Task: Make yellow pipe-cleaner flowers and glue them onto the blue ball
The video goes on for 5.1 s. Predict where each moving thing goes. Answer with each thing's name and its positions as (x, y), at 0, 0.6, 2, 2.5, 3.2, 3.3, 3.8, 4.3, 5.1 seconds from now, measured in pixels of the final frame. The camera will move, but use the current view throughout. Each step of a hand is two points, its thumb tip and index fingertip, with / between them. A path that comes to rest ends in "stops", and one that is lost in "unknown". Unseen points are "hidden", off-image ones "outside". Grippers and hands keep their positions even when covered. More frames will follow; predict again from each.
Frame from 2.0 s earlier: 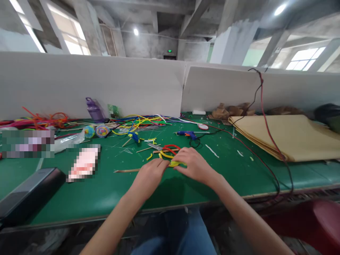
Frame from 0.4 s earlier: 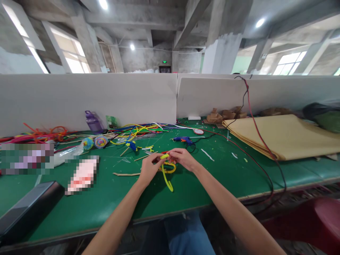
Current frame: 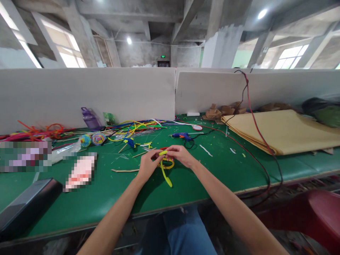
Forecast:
yellow pipe cleaner: (163, 166) (160, 167) (157, 170) (158, 171) (158, 159) (161, 157) (157, 153) (157, 156) (159, 157)
left hand: (164, 156)/(164, 152) (163, 155)/(164, 152) (164, 156)/(165, 154) (165, 158)/(167, 156) (157, 149)/(157, 148) (156, 148)/(155, 147) (149, 146)/(146, 147) (151, 147)/(149, 148) (153, 149)/(151, 150)
right hand: (167, 154)/(165, 153) (165, 155)/(163, 152) (166, 153)/(166, 152) (167, 153)/(167, 155) (165, 154)/(163, 146) (164, 159)/(160, 147) (165, 155)/(161, 155) (169, 150)/(165, 144) (165, 163)/(163, 161)

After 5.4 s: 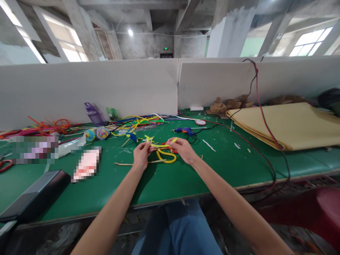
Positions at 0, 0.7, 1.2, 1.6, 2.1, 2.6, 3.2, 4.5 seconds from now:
left hand: (152, 141)/(150, 143) (159, 144)/(157, 143) (164, 149)/(163, 147) (163, 150)/(166, 148) (163, 148)/(162, 143) (164, 150)/(165, 149) (166, 151)/(166, 150) (163, 148)/(164, 146)
right hand: (170, 144)/(169, 144) (178, 137)/(175, 133) (171, 144)/(167, 144) (170, 147)/(167, 148) (170, 145)/(170, 146) stops

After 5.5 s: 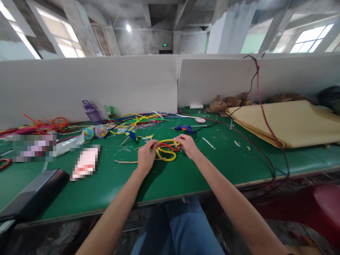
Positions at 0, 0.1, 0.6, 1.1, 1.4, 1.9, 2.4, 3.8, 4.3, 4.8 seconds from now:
yellow pipe cleaner: (166, 141) (166, 141) (167, 146) (166, 147) (165, 147) (164, 149) (164, 148) (167, 146) (168, 148) (165, 144)
left hand: (159, 144)/(160, 143) (158, 144)/(159, 143) (163, 147)/(165, 146) (163, 147)/(165, 147) (160, 146)/(162, 146) (164, 147)/(165, 147) (161, 146)/(162, 147) (166, 147)/(166, 149) (167, 147)/(167, 148) (164, 145)/(164, 145)
right hand: (173, 140)/(176, 142) (173, 140)/(175, 142) (169, 144)/(170, 145) (167, 147)/(167, 147) (168, 144)/(168, 145) (165, 149)/(166, 148) (167, 142)/(166, 144) (168, 145)/(166, 138) (169, 145)/(166, 141) (166, 149)/(163, 148)

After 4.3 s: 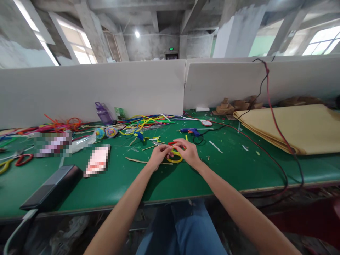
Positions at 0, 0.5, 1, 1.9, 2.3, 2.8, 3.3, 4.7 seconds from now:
right hand: (176, 146)/(173, 142) (173, 150)/(170, 148) (173, 150)/(172, 151) (174, 149)/(175, 156) (176, 146)/(178, 153) (174, 149)/(177, 153) (173, 150)/(176, 154) (175, 149)/(179, 152)

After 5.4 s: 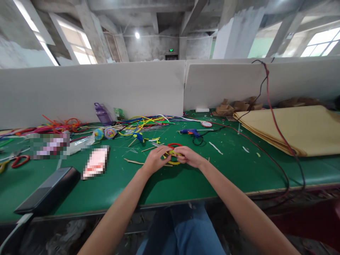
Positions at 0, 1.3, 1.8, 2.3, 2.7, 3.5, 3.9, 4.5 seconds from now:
right hand: (174, 151)/(177, 156) (174, 151)/(175, 155) (173, 151)/(175, 155) (174, 151)/(176, 155) (175, 151)/(176, 155) (173, 150)/(174, 155) (172, 149)/(175, 155) (174, 148)/(173, 150)

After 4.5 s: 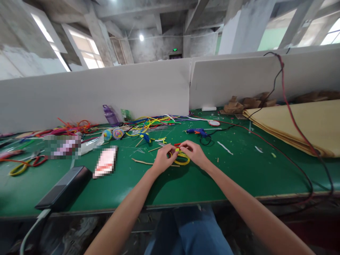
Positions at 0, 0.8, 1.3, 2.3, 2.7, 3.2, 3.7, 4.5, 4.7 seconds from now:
yellow pipe cleaner: (177, 150) (178, 151) (178, 159) (178, 156) (179, 150) (179, 149) (178, 150) (177, 153) (178, 153)

